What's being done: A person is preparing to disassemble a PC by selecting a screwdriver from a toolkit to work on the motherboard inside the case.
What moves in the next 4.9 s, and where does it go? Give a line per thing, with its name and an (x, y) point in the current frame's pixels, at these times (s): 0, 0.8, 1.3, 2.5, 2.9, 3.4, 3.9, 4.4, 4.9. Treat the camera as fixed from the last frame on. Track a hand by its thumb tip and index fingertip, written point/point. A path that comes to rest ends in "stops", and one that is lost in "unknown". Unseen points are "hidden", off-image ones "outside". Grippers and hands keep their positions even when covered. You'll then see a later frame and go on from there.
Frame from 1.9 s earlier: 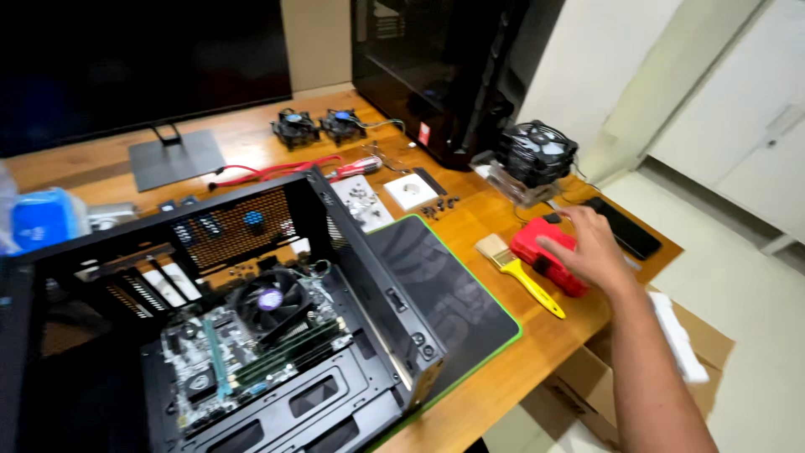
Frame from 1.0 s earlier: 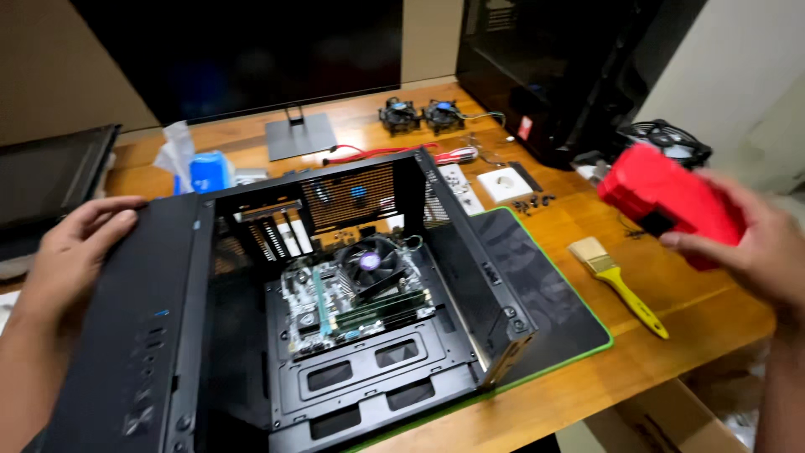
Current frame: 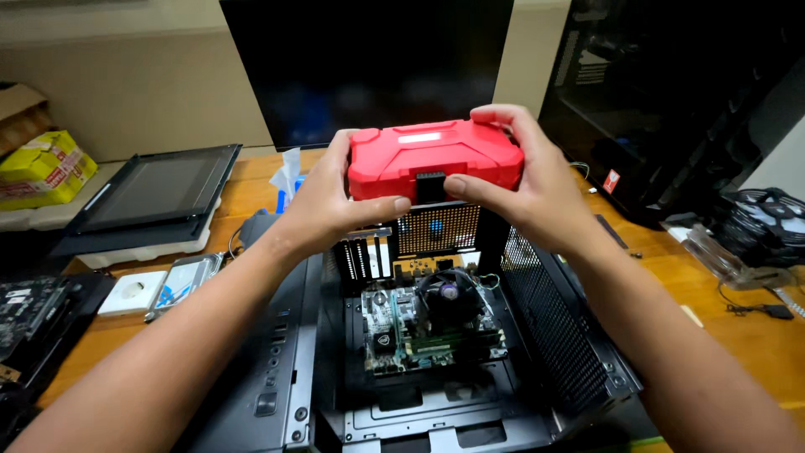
red screwdriver bit case: (434, 161) (428, 181) (432, 188) (442, 200) (451, 209) (464, 194) (460, 194) (454, 187) (453, 192)
red and black screwdriver handle: hidden hidden hidden hidden (452, 235) (461, 252) (454, 252) (447, 245) (449, 246)
left hand: (405, 207)/(382, 141) (416, 235)/(389, 144) (412, 241)/(395, 146) (417, 247)/(401, 162) (421, 254)/(403, 147) (421, 262)/(412, 145) (417, 255)/(411, 142) (406, 252)/(402, 138) (393, 212)/(401, 149)
right hand: (450, 192)/(472, 123) (436, 234)/(482, 117) (465, 232)/(476, 137) (484, 226)/(472, 163) (524, 207)/(481, 171) (568, 146)/(497, 174) (525, 164)/(490, 170) (499, 202)/(481, 169) (497, 210)/(480, 173)

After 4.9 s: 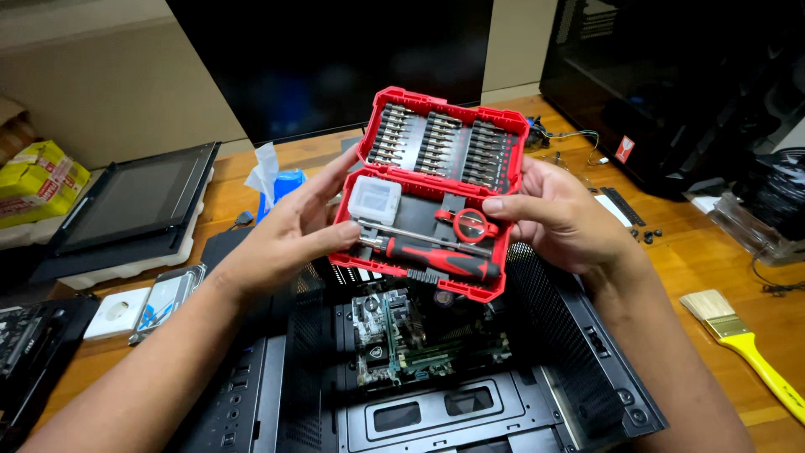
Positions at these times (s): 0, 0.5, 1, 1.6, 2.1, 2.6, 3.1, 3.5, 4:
red screwdriver bit case: (431, 193) (426, 209) (412, 205) (376, 187) (379, 188) (377, 189) (372, 190) (382, 193) (379, 191)
red and black screwdriver handle: (431, 258) (440, 281) (433, 269) (404, 247) (401, 252) (382, 258) (374, 254) stops
left hand: (356, 228)/(365, 145) (349, 201)/(371, 161) (357, 193)/(368, 167) (305, 170)/(330, 160) (309, 172)/(331, 156) (312, 177)/(333, 157) (305, 175)/(323, 158) (318, 176)/(339, 165) (317, 177)/(335, 163)
right hand: (487, 210)/(467, 163) (478, 208)/(444, 174) (476, 202)/(452, 175) (457, 249)/(457, 234) (459, 242)/(469, 237) (405, 257)/(414, 251) (395, 264)/(397, 254) (397, 268)/(409, 249) (395, 260)/(401, 246)

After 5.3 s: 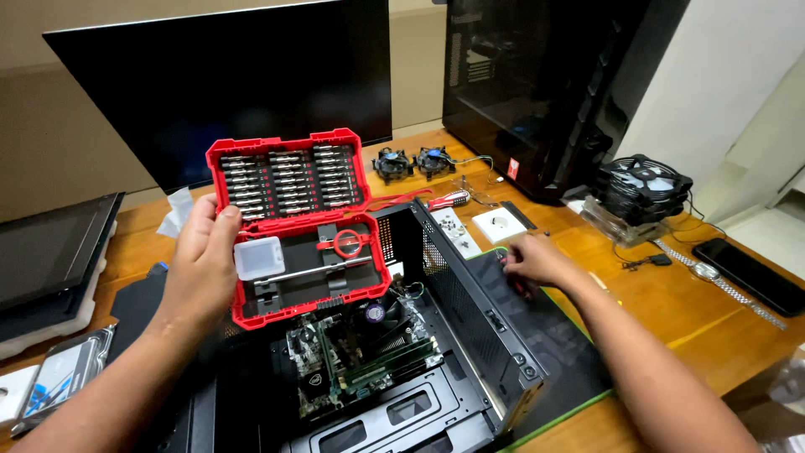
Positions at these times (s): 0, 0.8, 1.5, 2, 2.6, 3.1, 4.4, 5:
red screwdriver bit case: (299, 226) (303, 225) (320, 231) (322, 208) (336, 190) (334, 177) (366, 181) (364, 185)
red and black screwdriver handle: (518, 274) (508, 268) hidden hidden hidden hidden hidden (498, 272)
left hand: (234, 208)/(254, 195) (231, 208)/(254, 196) (248, 206)/(274, 200) (243, 192)/(270, 182) (275, 186)/(250, 159) (251, 182)/(225, 158) (294, 218)/(305, 202) (303, 230)/(307, 207)
right hand: (504, 270)/(513, 266) (508, 271)/(521, 272) (393, 214)/(385, 204) (399, 259)/(369, 201) (420, 190)/(404, 173) (412, 222)/(389, 219) (435, 180)/(417, 177) (430, 194)/(407, 181)

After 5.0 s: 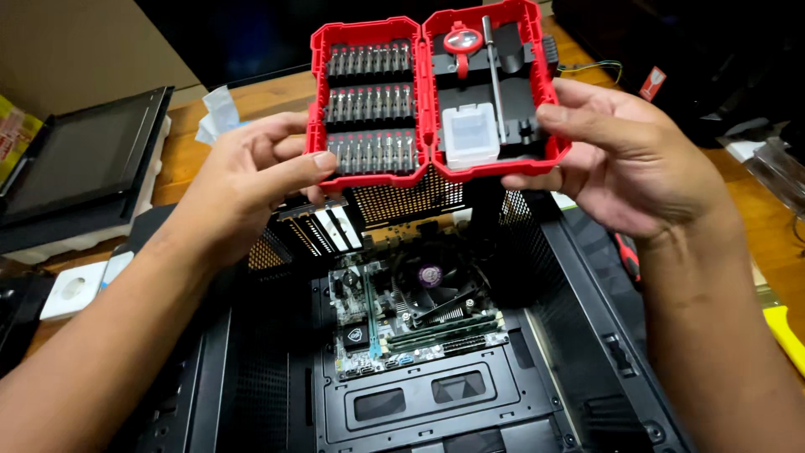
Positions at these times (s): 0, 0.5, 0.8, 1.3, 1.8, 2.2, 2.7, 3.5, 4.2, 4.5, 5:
red screwdriver bit case: (431, 98) (433, 100) (430, 103) (421, 90) (426, 87) (424, 85) (425, 85) (425, 84) (418, 130) (416, 142) (364, 95)
left hand: (335, 164)/(347, 126) (343, 183)/(332, 138) (343, 178)/(340, 140) (344, 181)/(335, 133) (336, 176)/(344, 126) (336, 176)/(345, 121) (338, 176)/(348, 117) (339, 175)/(349, 113) (283, 111)/(325, 84) (313, 105)/(358, 89) (280, 83)/(307, 73)
right hand: (538, 123)/(500, 94) (542, 110)/(513, 93) (543, 109)/(514, 98) (536, 108)/(505, 86) (541, 100)/(510, 79) (531, 118)/(507, 89) (539, 109)/(504, 81) (506, 138)/(497, 96) (518, 137)/(497, 82) (501, 74)/(479, 56) (442, 155)/(420, 136)

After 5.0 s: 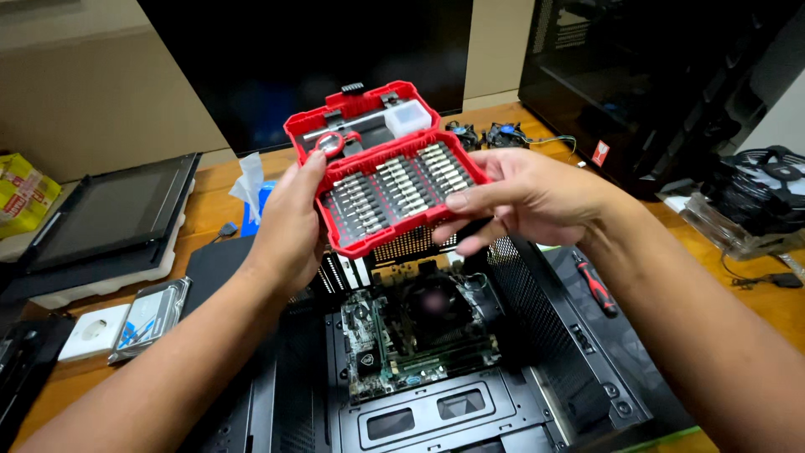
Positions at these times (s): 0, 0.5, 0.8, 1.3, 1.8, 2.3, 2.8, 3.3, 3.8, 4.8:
red screwdriver bit case: (386, 164) (387, 156) (387, 152) (403, 153) (414, 156) (416, 160) (417, 171) stops
left hand: (324, 155)/(340, 148) (318, 166)/(319, 135) (331, 168)/(319, 140) (330, 183)/(328, 147) (383, 243)/(362, 171) (392, 256)/(369, 182) (382, 228)/(367, 177) (383, 231)/(371, 180) (383, 230)/(371, 180) (368, 204)/(373, 178)
right hand: (444, 201)/(426, 191) (484, 168)/(476, 171) (493, 135)/(469, 141) (491, 175)/(458, 178) (506, 179)/(471, 142) (508, 179)/(471, 155) (502, 185)/(468, 167) (502, 185)/(468, 166) stops

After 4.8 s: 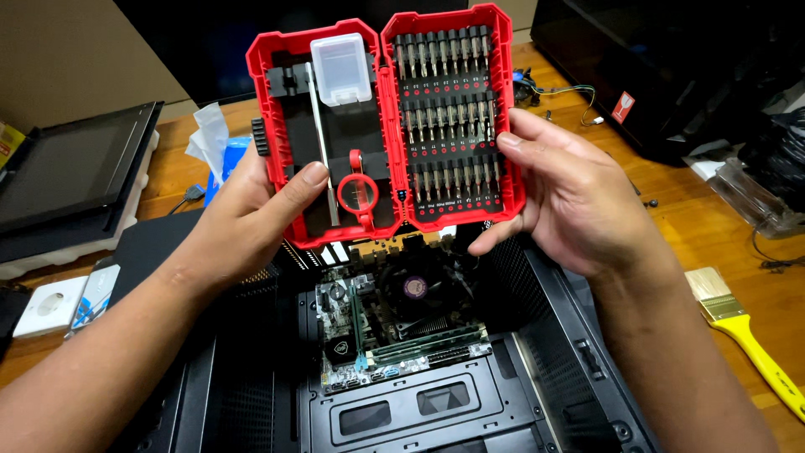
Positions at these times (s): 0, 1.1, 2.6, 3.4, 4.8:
red screwdriver bit case: (386, 126) (370, 142) (370, 149) (368, 154) (364, 154)
left hand: (322, 171)/(334, 135) (309, 162)/(302, 112) (313, 168)/(304, 116) (312, 168)/(303, 114) (312, 170)/(296, 112)
right hand: (504, 146)/(463, 115) (486, 156)/(444, 127) (477, 161)/(437, 138) (463, 188)/(431, 143) (462, 191)/(432, 145)

